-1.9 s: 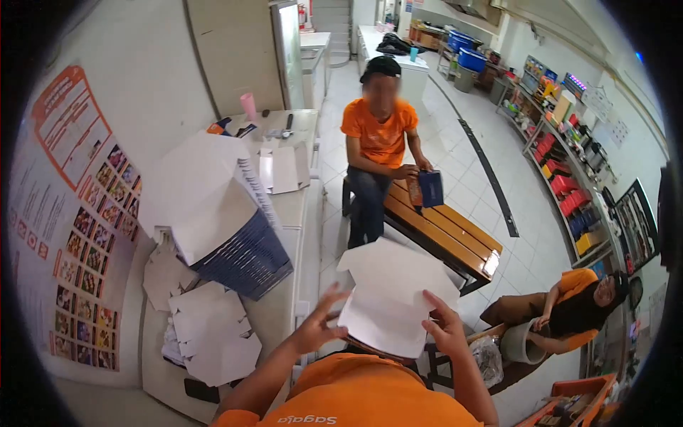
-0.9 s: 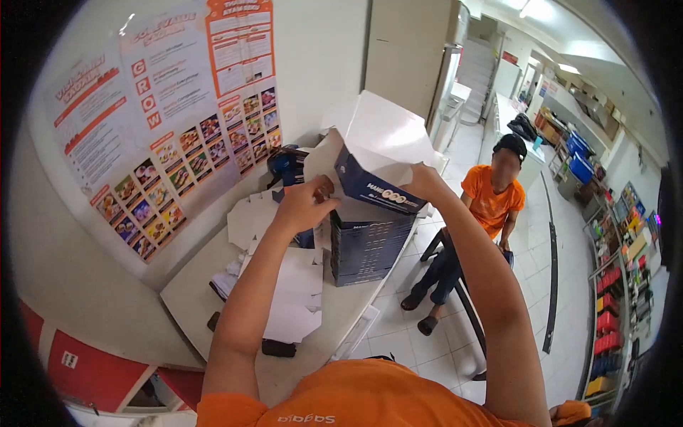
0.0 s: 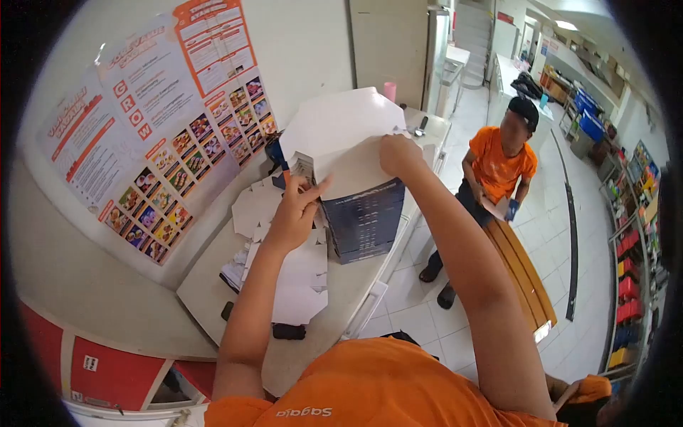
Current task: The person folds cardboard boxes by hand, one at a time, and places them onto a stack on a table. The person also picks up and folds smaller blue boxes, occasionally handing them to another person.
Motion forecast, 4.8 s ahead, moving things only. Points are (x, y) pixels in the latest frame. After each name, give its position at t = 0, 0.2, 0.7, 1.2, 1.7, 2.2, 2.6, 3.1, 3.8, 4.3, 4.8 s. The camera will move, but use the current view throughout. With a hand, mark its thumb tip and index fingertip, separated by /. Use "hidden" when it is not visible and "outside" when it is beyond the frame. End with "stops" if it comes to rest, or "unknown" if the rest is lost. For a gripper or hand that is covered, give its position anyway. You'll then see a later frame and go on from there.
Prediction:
blue cardboard food box with white inside: (297, 280) (297, 280) hidden hidden hidden (495, 338) (477, 322) (505, 285) (450, 330) (507, 324) (483, 317)
left hand: (313, 203)/(331, 177) (315, 198)/(312, 169) (318, 255)/(303, 235) unknown
right hand: (386, 148)/(386, 147) (385, 147)/(393, 146) (434, 293)/(438, 283) unknown

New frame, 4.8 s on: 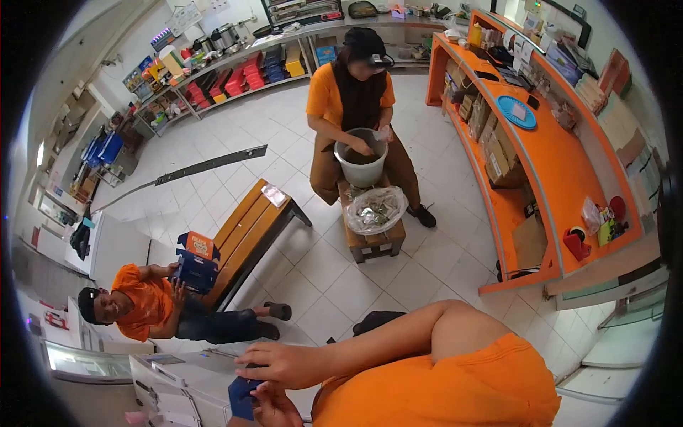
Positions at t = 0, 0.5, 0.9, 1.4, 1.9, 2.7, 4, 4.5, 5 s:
blue cardboard food box with white inside: (245, 395) (238, 381) (287, 392) (289, 403) (242, 411) hidden outside stops
left hand: (249, 396)/(253, 377) (254, 390)/(249, 378) (286, 402)/(276, 393) (277, 404)/(250, 398) outside outside outside outside outside
right hand: (261, 385)/(241, 378) (266, 386)/(240, 375) (279, 385)/(263, 376) (284, 393)/(273, 389) (260, 381)/(240, 376) outside outside outside (228, 347)/(226, 338)

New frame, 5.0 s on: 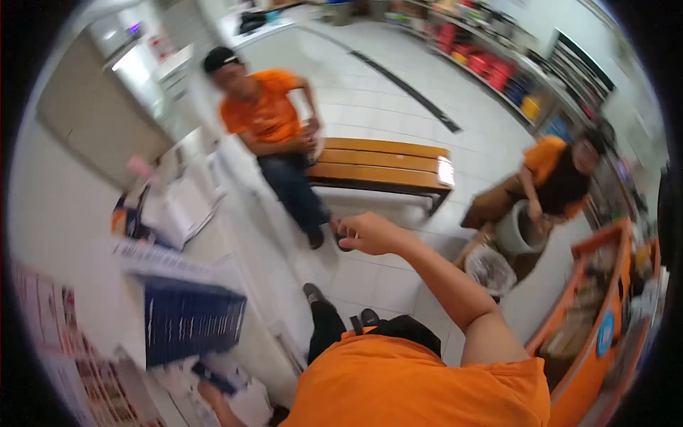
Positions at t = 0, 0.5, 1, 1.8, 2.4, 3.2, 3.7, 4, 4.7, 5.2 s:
blue cardboard food box with white inside: (229, 390) (254, 366) (307, 311) (349, 319) (330, 311) (313, 310) (315, 306) (339, 291) (346, 335) (323, 320)

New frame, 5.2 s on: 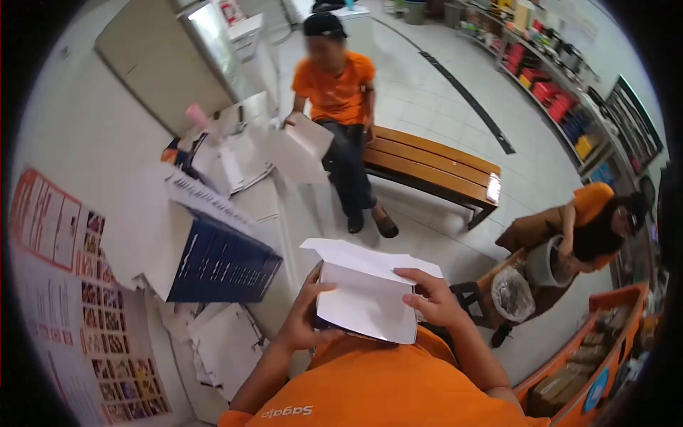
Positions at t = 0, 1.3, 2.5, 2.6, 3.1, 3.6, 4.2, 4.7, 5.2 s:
blue cardboard food box with white inside: (368, 290) (147, 230) (151, 233) (145, 229) stops
blue cardboard food box with white inside: (226, 347) (226, 347) (226, 347) (226, 347) (230, 354) (263, 332) (373, 244) (386, 267) (375, 318)
left hand: (342, 330)/(331, 277) (157, 288)/(145, 275) (157, 286)/(145, 275) (162, 294)/(152, 287) (247, 328)/(238, 323) unknown
right hand: (409, 291)/(406, 259) (180, 191)/(181, 185) (178, 185)/(182, 176) (182, 176)/(188, 170) (368, 242)/(370, 242) unknown

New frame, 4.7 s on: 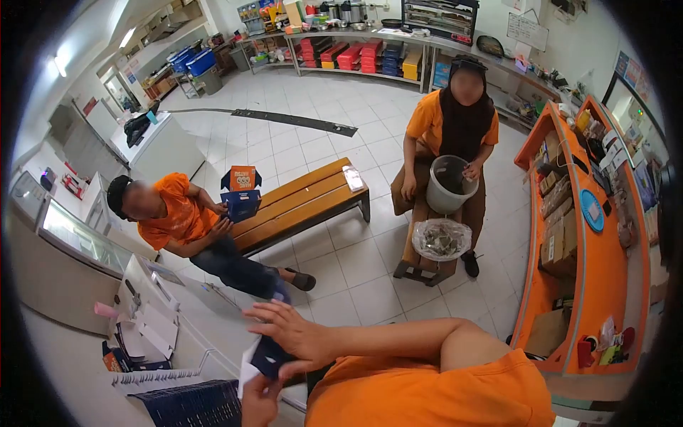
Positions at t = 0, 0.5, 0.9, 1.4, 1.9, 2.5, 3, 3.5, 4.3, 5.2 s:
blue cardboard food box with white inside: (267, 350) (301, 385) (258, 354) (284, 361) (254, 386) (250, 383) (259, 371) (302, 397) (280, 374) (234, 291)
left hand: (279, 379)/(274, 364) (302, 391)/(299, 390) (306, 393)/(295, 383) (261, 381)/(268, 365) (267, 374)/(263, 365) (260, 370)/(266, 366) (280, 369)/(277, 360) (293, 387)/(291, 379) (277, 411)/(269, 393) outside/(243, 416)
right hand: (272, 359)/(263, 339) (313, 385)/(303, 376) (285, 302)/(286, 283) (298, 378)/(273, 368) (290, 384)/(263, 372) (287, 384)/(265, 376) (284, 371)/(259, 352) (304, 386)/(288, 372) (303, 364)/(283, 337) (222, 302)/(207, 306)

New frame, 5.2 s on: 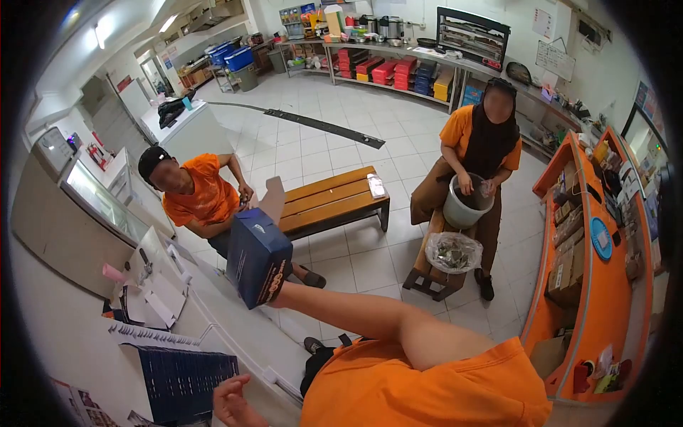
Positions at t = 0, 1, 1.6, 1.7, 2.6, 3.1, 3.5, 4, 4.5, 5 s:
blue cardboard food box with white inside: (259, 252) (286, 245) (316, 264) (303, 271) (115, 375) (116, 375) (121, 373) (116, 376) stops
right hand: (242, 267)/(226, 270) (277, 259)/(262, 260) (300, 274)/(288, 281) (293, 280)/(283, 287) (126, 342)/(116, 324) (124, 332)/(124, 326) (120, 348)/(124, 332) (170, 408)/(168, 401) (259, 400)/(255, 396) (300, 385)/(297, 381)

